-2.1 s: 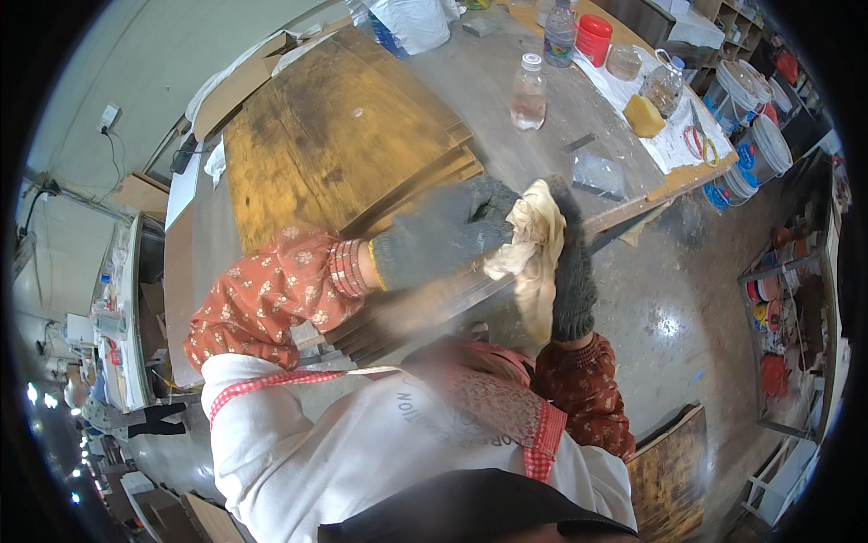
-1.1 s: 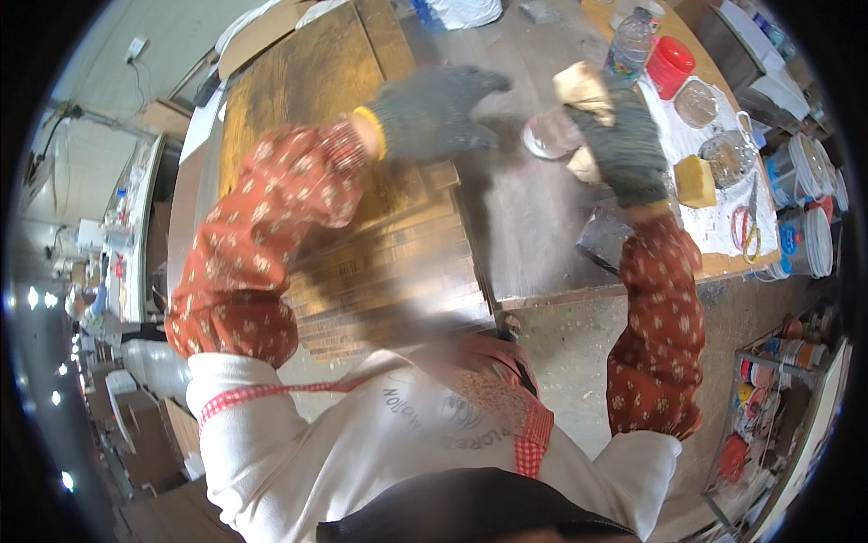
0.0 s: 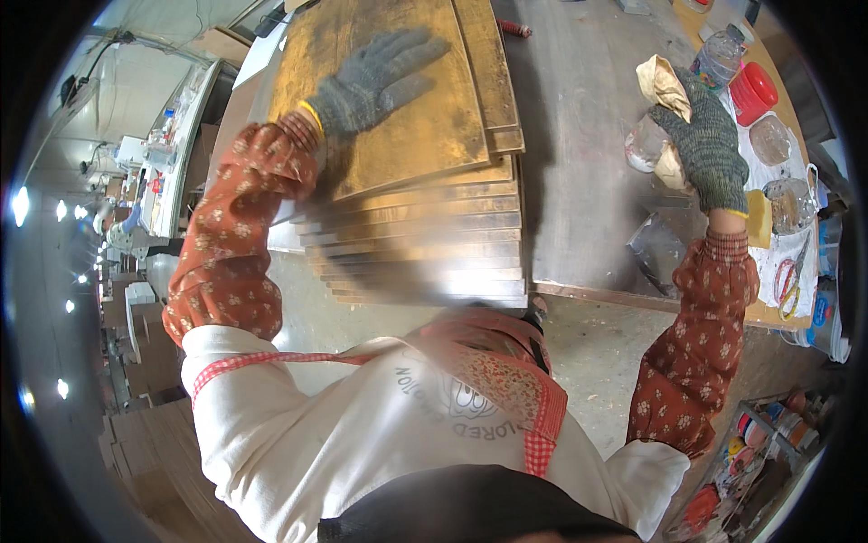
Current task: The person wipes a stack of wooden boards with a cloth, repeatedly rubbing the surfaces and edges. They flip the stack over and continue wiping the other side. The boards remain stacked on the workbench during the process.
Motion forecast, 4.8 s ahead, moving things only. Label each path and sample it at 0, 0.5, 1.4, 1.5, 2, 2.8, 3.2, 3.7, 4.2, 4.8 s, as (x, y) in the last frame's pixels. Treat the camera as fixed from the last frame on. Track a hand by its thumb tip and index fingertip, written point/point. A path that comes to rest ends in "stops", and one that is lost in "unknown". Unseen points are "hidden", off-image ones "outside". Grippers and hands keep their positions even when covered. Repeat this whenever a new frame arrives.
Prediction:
cream wiping cloth: (663, 98) (564, 211) (394, 175) (409, 167) (455, 144) (419, 162) (451, 140) (390, 164) (568, 251) (757, 171)
small clear bottle with white cap: (646, 143) hidden hidden hidden hidden hidden hidden hidden (659, 120) (659, 120)
left hand: (431, 84)/(445, 36) (476, 85)/(513, 53) (493, 60)/(527, 43) (493, 60)/(527, 44) (489, 55)/(522, 42) (484, 71)/(513, 58) (475, 74)/(506, 60) (481, 77)/(513, 63) (497, 89)/(527, 65) (462, 75)/(489, 36)
right hand: (659, 109)/(678, 73) (552, 214)/(587, 193) (397, 177)/(421, 152) (399, 167)/(424, 147) (456, 139)/(504, 129) (417, 147)/(422, 131) (411, 156)/(433, 134) (354, 188)/(384, 156) (565, 239)/(602, 238) (777, 164)/(775, 148)

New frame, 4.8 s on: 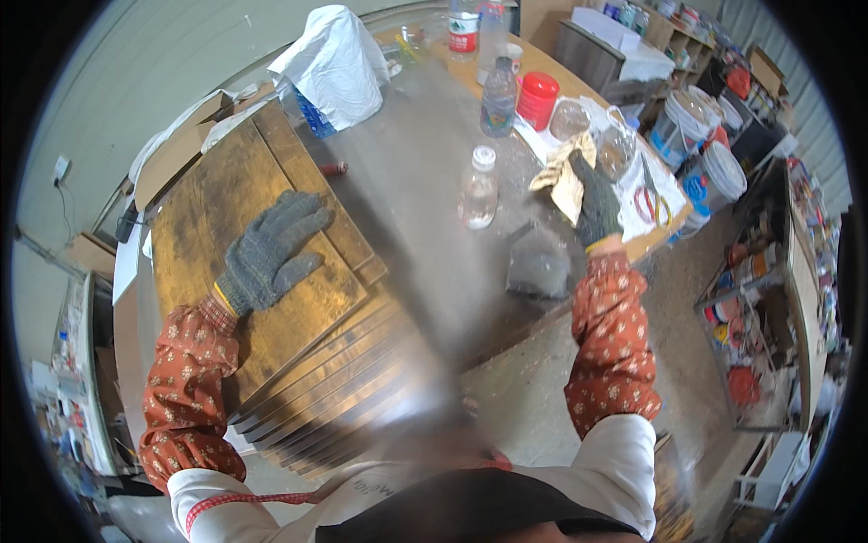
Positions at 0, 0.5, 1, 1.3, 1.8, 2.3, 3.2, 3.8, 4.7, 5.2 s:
cream wiping cloth: (566, 174) (478, 68) (625, 51) (634, 196) (632, 228) (534, 123) (258, 362) (352, 279) (360, 284) (294, 345)
plastic bottle with blue-green label: (498, 99) (492, 112) (550, 13) (631, 108) (642, 137) (516, 163) hidden hidden hidden hidden
left hand: (316, 258)/(322, 214) (305, 256)/(308, 210) (302, 258)/(302, 213) (298, 259)/(300, 215) (295, 257)/(298, 216) (301, 256)/(304, 215) (308, 209)/(333, 193) (307, 218)/(331, 200) (321, 224)/(333, 201) (312, 204)/(336, 189)
right hand: (578, 154)/(571, 143) (485, 76)/(481, 54) (626, 32)/(619, 29) (615, 177)/(624, 164) (607, 185)/(618, 176) (534, 121)/(537, 94) (276, 375)/(271, 354) (325, 317)/(336, 293) (369, 271)/(390, 249) (266, 372)/(270, 340)

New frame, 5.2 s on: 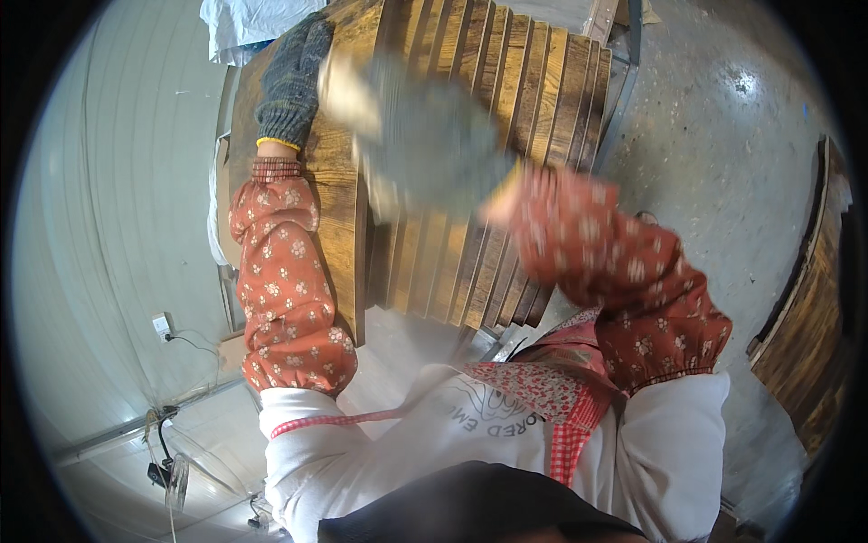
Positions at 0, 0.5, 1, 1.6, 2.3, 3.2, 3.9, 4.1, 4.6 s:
cream wiping cloth: (359, 115) (377, 65) (418, 16) (436, 92) (335, 177) (345, 198) (356, 209) (382, 324) hidden
right hand: (356, 185)/(327, 131) (352, 141)/(324, 91) outside (426, 101)/(425, 70) (348, 167)/(342, 129) (387, 206)/(334, 185) (376, 229)/(351, 189) (423, 290)/(404, 269) outside

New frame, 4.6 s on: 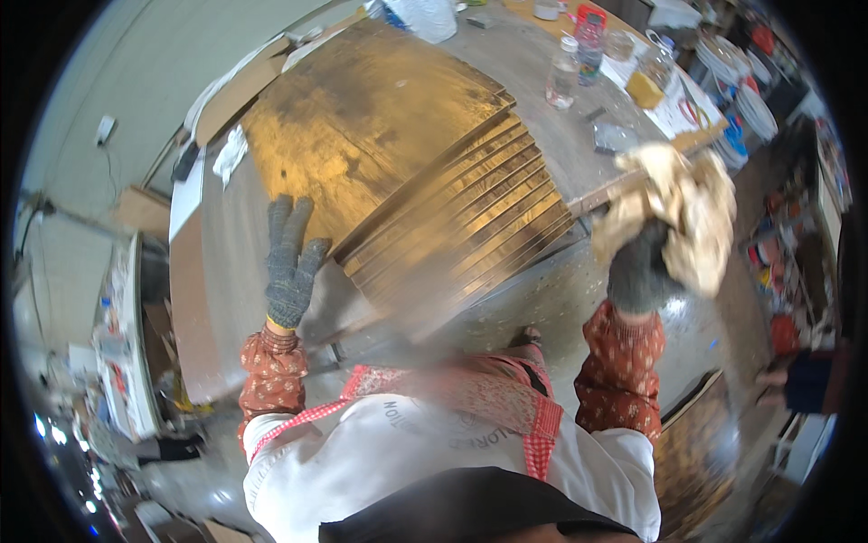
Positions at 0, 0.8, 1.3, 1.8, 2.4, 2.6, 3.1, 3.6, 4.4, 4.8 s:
cream wiping cloth: (674, 210) (548, 131) stops
yellow sponge: (644, 91) (644, 91) (644, 91) (644, 91) (644, 91) (644, 91) (644, 91) (644, 91) (639, 86) (633, 118)
stack of wooden boards: (400, 163) (391, 161) (403, 161) (408, 169) (424, 200) (425, 199) (424, 202) (404, 175) stops
left hand: (322, 239)/(306, 202) (307, 224)/(277, 212) (314, 231)/(303, 203) (312, 217)/(288, 200) (323, 280)/(306, 252) (350, 312)/(335, 286) (353, 331)/(340, 323) (341, 351)/(367, 352) (355, 353)/(341, 351) (381, 349)/(355, 339)
right hand: (646, 197)/(662, 169) (481, 99)/(476, 81) (505, 105)/(482, 85) (509, 98)/(486, 74) (528, 145)/(514, 126) (537, 181)/(524, 157) (547, 218)/(539, 180) (618, 170)/(608, 155) (632, 87)/(659, 69) (634, 121)/(663, 100)

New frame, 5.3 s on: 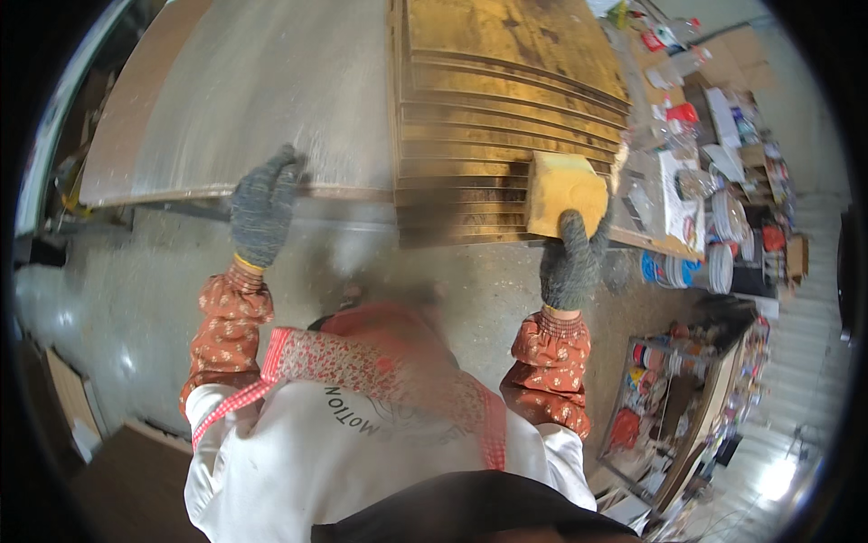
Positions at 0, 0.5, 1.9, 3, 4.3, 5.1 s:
yellow sponge: (566, 195) (543, 198) (572, 160) (483, 111) (435, 126) (446, 238)
left hand: (292, 174)/(289, 150) (296, 134)/(283, 117) (285, 139)/(276, 126) (292, 138)/(283, 124) stops
right hand: (571, 216)/(591, 187) (561, 214)/(555, 178) (545, 173)/(596, 140) (465, 134)/(503, 80) (421, 167)/(439, 111) (432, 261)/(441, 220)

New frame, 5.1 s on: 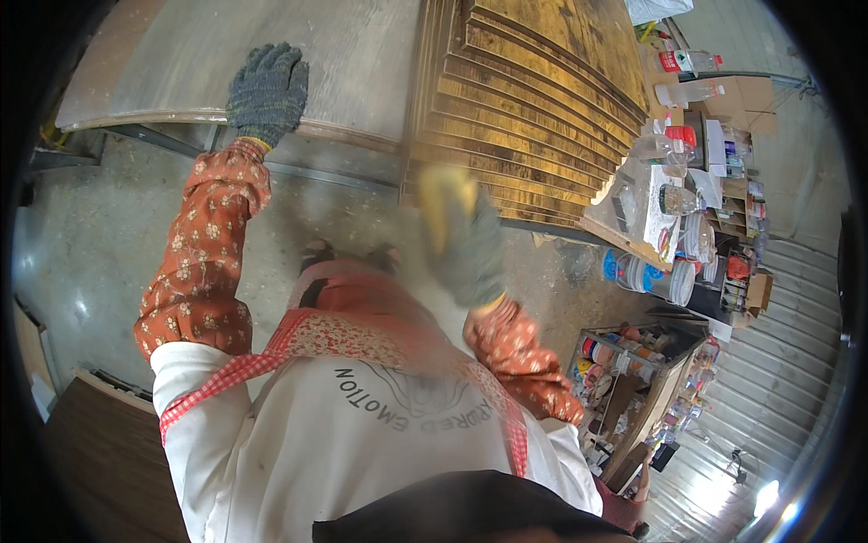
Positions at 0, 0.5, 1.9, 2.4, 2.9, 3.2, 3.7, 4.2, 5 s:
yellow sponge: (445, 201) (488, 151) (373, 256) (469, 219) (519, 227) (494, 207) (577, 224) (485, 239) (541, 256)
right hand: (428, 222)/(449, 181) (459, 180)/(496, 142) (374, 244)/(388, 218) (476, 244)/(474, 220) (493, 230)/(531, 219) (465, 218)/(535, 194) (560, 220)/(590, 227) (473, 246)/(508, 235) (518, 259)/(547, 248)

